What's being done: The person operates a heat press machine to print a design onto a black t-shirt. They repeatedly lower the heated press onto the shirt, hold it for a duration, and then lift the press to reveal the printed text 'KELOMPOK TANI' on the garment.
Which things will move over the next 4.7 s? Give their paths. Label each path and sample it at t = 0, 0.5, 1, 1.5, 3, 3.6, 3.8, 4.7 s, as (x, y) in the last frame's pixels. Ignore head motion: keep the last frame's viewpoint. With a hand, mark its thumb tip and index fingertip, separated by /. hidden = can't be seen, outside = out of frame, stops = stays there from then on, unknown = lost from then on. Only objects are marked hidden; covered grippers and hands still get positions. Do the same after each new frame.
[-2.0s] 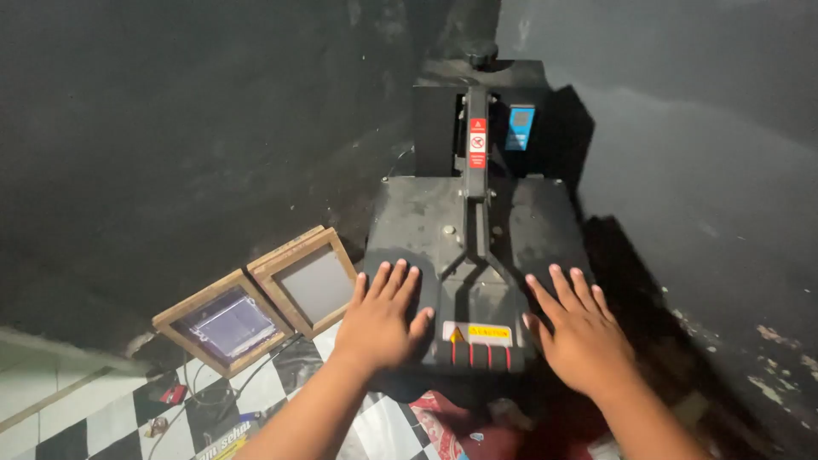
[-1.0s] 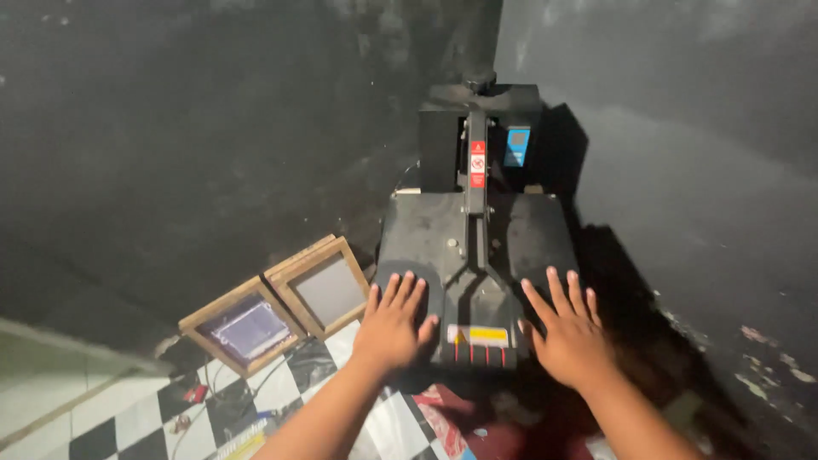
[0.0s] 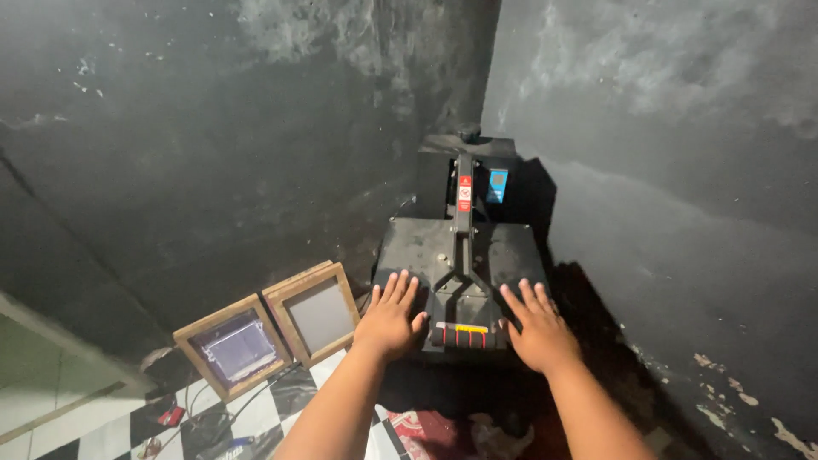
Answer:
left hand: (425, 313)/(415, 281) (427, 313)/(413, 288) (426, 310)/(409, 274) (425, 311)/(412, 287) (395, 360)/(392, 322) (416, 366)/(408, 326) (410, 339)/(394, 312) (407, 305)/(398, 283)
right hand: (509, 322)/(503, 289) (506, 322)/(502, 296) (503, 320)/(506, 283) (506, 320)/(502, 296) (529, 373)/(530, 335) (511, 381)/(511, 349) (511, 367)/(511, 335) (448, 346)/(453, 335)

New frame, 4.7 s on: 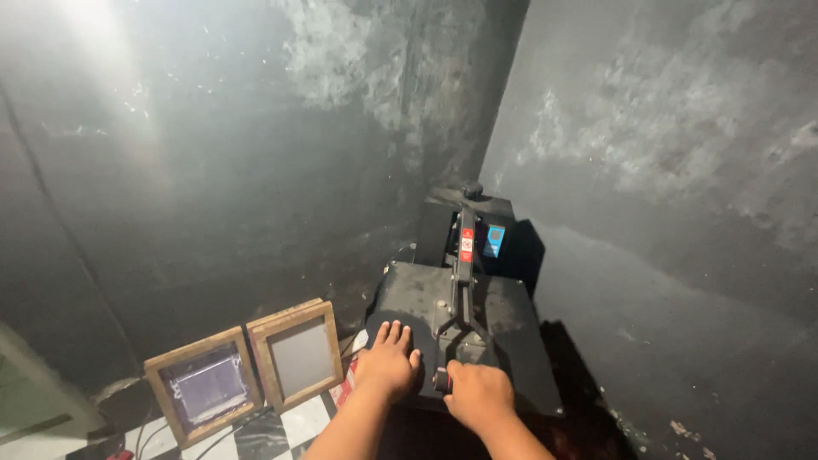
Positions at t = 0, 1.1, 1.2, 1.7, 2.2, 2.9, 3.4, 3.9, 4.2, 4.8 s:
black heat press lid with lever handle: (460, 331) (458, 330) (459, 331) (460, 332) (465, 328) (492, 272) (491, 264) stops
left hand: (415, 350)/(406, 327) (420, 347)/(409, 326) (422, 349)/(410, 327) (370, 374)/(387, 363) (375, 361)/(390, 356) (407, 238)/(402, 254) (382, 280)/(374, 272) (423, 377)/(414, 350) (420, 389)/(413, 361) (416, 397)/(412, 369)
right hand: (451, 397)/(457, 385) (544, 386)/(546, 362) (555, 399)/(550, 377) (555, 402)/(547, 380) (561, 393)/(555, 370) (601, 279)/(582, 280) (577, 325)/(578, 323) (482, 387)/(478, 364) (484, 399)/(478, 373) (486, 410)/(479, 382)

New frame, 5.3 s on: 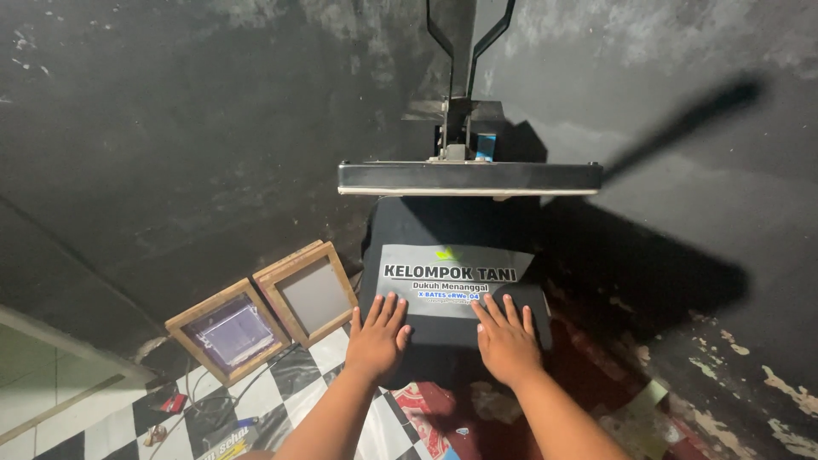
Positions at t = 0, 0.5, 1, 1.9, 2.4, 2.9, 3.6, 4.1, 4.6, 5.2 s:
black heat press lid with lever handle: (468, 176) (468, 176) (468, 176) (468, 176) (468, 176) (468, 176) (465, 207) (455, 255) stops
left hand: (408, 326)/(403, 300) (407, 326)/(401, 300) (408, 326)/(402, 300) (409, 326)/(401, 300) (430, 360)/(428, 325) (351, 240)/(332, 265) (353, 216)/(348, 214) (356, 291)/(347, 313) (361, 301)/(350, 324) (407, 266)/(391, 246)
right hand: (481, 328)/(474, 302) (481, 328)/(475, 302) (481, 328)/(476, 301) (481, 328)/(476, 300) (465, 358)/(470, 320) (596, 229)/(595, 242) (589, 215)/(589, 218) (557, 291)/(571, 320) (554, 302)/(565, 327) (506, 278)/(510, 252)

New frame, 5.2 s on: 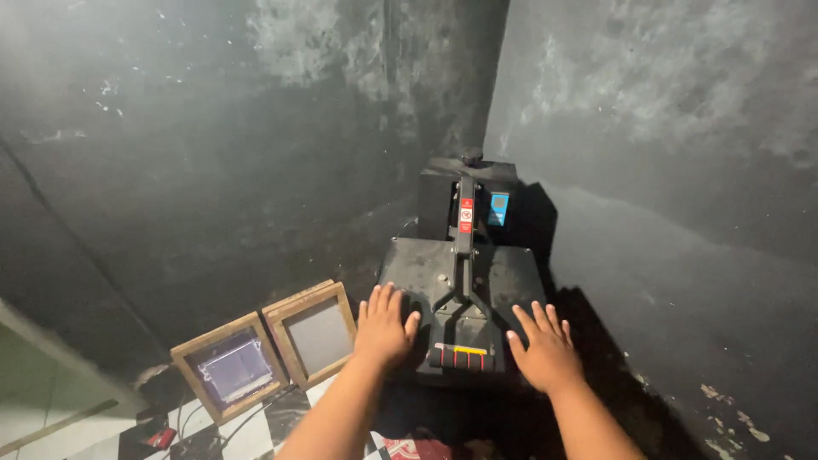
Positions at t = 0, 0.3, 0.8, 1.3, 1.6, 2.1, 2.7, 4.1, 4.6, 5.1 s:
left hand: (415, 314)/(400, 293) (423, 324)/(409, 296) (424, 329)/(409, 307) (426, 332)/(415, 309) (427, 330)/(417, 309) (427, 330)/(414, 294) (427, 330)/(413, 293) (427, 331)/(417, 308) (425, 331)/(415, 291) (424, 330)/(415, 306)
right hand: (511, 335)/(516, 308) (507, 342)/(508, 307) (507, 351)/(503, 319) (504, 351)/(499, 319) (506, 353)/(500, 319) (498, 344)/(505, 308) (497, 344)/(502, 309) (495, 348)/(499, 323) (496, 347)/(503, 308) (497, 346)/(501, 320)

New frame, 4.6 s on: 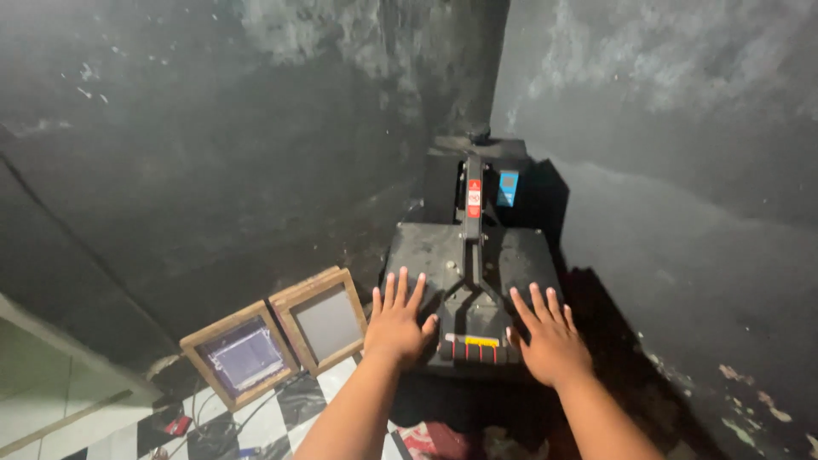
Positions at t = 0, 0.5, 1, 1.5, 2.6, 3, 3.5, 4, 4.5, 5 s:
left hand: (434, 317)/(422, 276) (432, 316)/(423, 291) (430, 317)/(420, 277) (433, 314)/(423, 290) (433, 316)/(424, 290) (433, 315)/(424, 277) (434, 317)/(426, 292) (432, 318)/(424, 279) (434, 322)/(427, 293) (436, 325)/(428, 282)
right hand: (508, 331)/(514, 290) (508, 330)/(512, 303) (507, 330)/(517, 287) (508, 330)/(509, 304) (507, 330)/(509, 304) (506, 328)/(514, 288) (506, 330)/(506, 304) (505, 329)/(513, 288) (505, 329)/(506, 305) (505, 328)/(513, 288)

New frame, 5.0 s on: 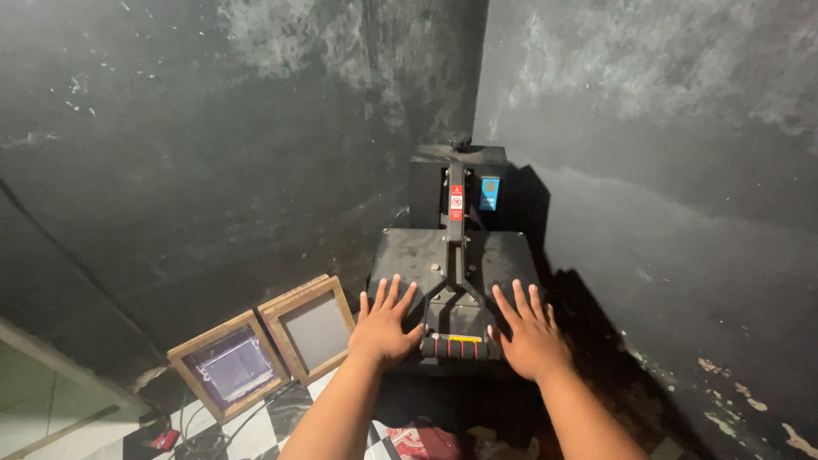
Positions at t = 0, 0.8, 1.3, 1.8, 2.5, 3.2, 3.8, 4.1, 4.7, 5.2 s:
left hand: (423, 324)/(414, 283) (424, 325)/(413, 282) (426, 326)/(417, 299) (428, 324)/(415, 285) (429, 324)/(414, 283) (429, 324)/(419, 299) (429, 323)/(419, 297) (429, 324)/(418, 294) (429, 324)/(418, 298) (422, 322)/(415, 303)
right hand: (490, 326)/(497, 287) (490, 328)/(497, 289) (491, 331)/(496, 310) (491, 328)/(495, 292) (492, 328)/(497, 291) (491, 330)/(495, 311) (491, 331)/(495, 311) (492, 329)/(495, 304) (490, 330)/(495, 309) (503, 331)/(502, 315)

